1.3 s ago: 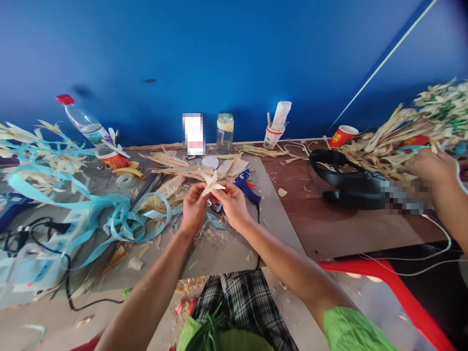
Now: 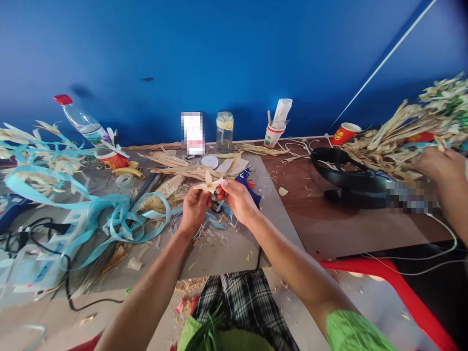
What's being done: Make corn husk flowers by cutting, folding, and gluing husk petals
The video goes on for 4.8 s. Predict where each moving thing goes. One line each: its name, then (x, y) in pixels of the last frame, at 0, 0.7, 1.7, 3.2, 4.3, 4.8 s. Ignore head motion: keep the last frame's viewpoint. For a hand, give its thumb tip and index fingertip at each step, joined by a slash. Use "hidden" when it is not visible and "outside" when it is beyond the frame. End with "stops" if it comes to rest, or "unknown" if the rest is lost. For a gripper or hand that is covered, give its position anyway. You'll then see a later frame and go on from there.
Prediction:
left hand: (210, 189)/(211, 193) (212, 194)/(211, 196) (205, 192)/(206, 194) (204, 196)/(205, 197) (204, 191)/(204, 187) (206, 191)/(202, 190)
right hand: (221, 180)/(219, 189) (219, 181)/(222, 192) (219, 187)/(224, 195) (218, 196)/(222, 199) (222, 185)/(220, 183) (222, 181)/(221, 186)

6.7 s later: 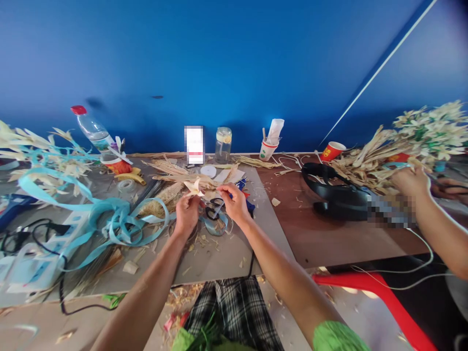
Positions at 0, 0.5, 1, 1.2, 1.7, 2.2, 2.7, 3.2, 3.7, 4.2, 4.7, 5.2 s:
corn husk flower: (195, 189) (187, 184) (187, 183) (186, 183) (188, 183) (192, 183) (195, 183) (197, 189) (196, 192) (189, 193) (185, 191) (183, 192)
small corn husk strip: hidden hidden hidden hidden hidden (208, 197) (209, 195) (219, 189) (218, 190) (217, 196) (209, 197) (207, 196)
left hand: (200, 194)/(203, 194) (195, 190)/(196, 190) (195, 190)/(196, 192) (194, 190)/(195, 191) (195, 190)/(197, 191) (196, 191)/(199, 191) (199, 191)/(200, 193) (207, 195)/(208, 197) (214, 199)/(212, 201) (207, 195)/(206, 200) (205, 193)/(201, 199) (203, 192)/(200, 200)
right hand: (222, 191)/(217, 191) (225, 191)/(221, 194) (226, 192)/(229, 202) (230, 186)/(229, 196) (220, 191)/(219, 187) (216, 198)/(212, 195) (218, 200)/(212, 200) (219, 187)/(222, 190) (219, 187)/(222, 193) (220, 188)/(223, 194) (213, 192)/(215, 200) (212, 197)/(213, 202)

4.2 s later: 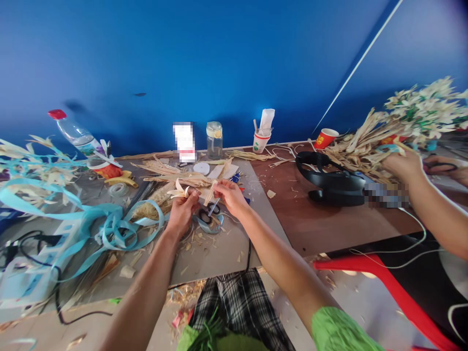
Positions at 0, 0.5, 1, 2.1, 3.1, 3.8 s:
corn husk flower: (181, 192) (176, 190) (174, 192) (167, 191) (166, 191) (163, 192)
black-handled scissors: (207, 213) (207, 213) (207, 213) (202, 212) (201, 210) (211, 188)
small corn husk strip: (210, 193) (202, 195) (199, 194) (186, 194) hidden hidden
left hand: (199, 192)/(199, 197) (197, 191)/(193, 197) (195, 190)/(193, 198) (186, 188)/(185, 200) (186, 187)/(185, 200) (183, 187)/(183, 197)
right hand: (212, 185)/(216, 190) (205, 190)/(208, 198) (204, 194)/(206, 199) (203, 216)/(206, 209) (204, 214)/(208, 208) (219, 193)/(216, 193)

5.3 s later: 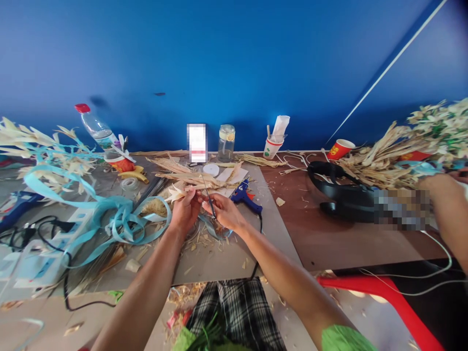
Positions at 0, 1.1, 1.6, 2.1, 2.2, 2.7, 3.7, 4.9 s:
corn husk flower: (176, 194) (175, 193) (176, 195) (179, 194) (179, 195) (192, 199) (181, 189) (191, 192)
black-handled scissors: hidden (210, 204) (218, 196) (220, 190) (223, 190) (221, 190) (214, 196) (228, 186)
small corn husk strip: (200, 195) (202, 196) (203, 192) (201, 192) (203, 194) (214, 205) (205, 190) (214, 196)
left hand: (196, 187)/(194, 190) (195, 186)/(192, 190) (197, 188)/(194, 190) (202, 191)/(197, 182) (203, 190)/(200, 183) (216, 200)/(213, 197) (203, 190)/(200, 196) (212, 198)/(210, 200)

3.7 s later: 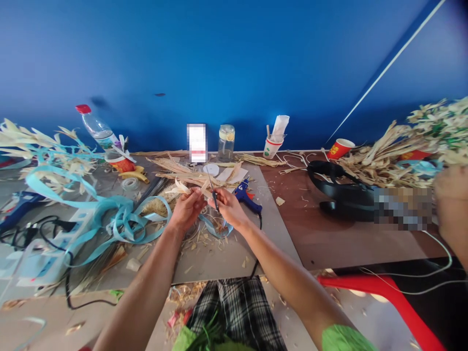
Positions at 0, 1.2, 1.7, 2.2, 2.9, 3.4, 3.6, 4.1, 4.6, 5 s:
corn husk flower: (181, 189) (191, 192) (184, 190) (173, 189) (172, 189) (171, 189) stops
black-handled scissors: (214, 196) (228, 185) (225, 187) (219, 199) (215, 201) (214, 201) (214, 202) (214, 202) (217, 202) (218, 203)
small corn husk strip: (205, 189) (214, 196) (212, 195) (204, 193) (197, 191) (195, 191) (193, 191) stops
left hand: (202, 190)/(200, 195) (212, 197)/(210, 199) (207, 191)/(202, 197) (193, 185)/(189, 194) (193, 186)/(187, 196) (192, 186)/(187, 195) (191, 186)/(186, 194) (189, 184)/(186, 193) (188, 184)/(185, 191) (185, 185)/(187, 194)
right hand: (208, 201)/(209, 192) (220, 191)/(224, 181) (217, 193)/(221, 182) (215, 204)/(215, 195) (215, 209)/(215, 204) (216, 209)/(214, 203) (216, 210)/(214, 205) (216, 209)/(211, 204) (213, 208)/(214, 203) (214, 210)/(215, 206)

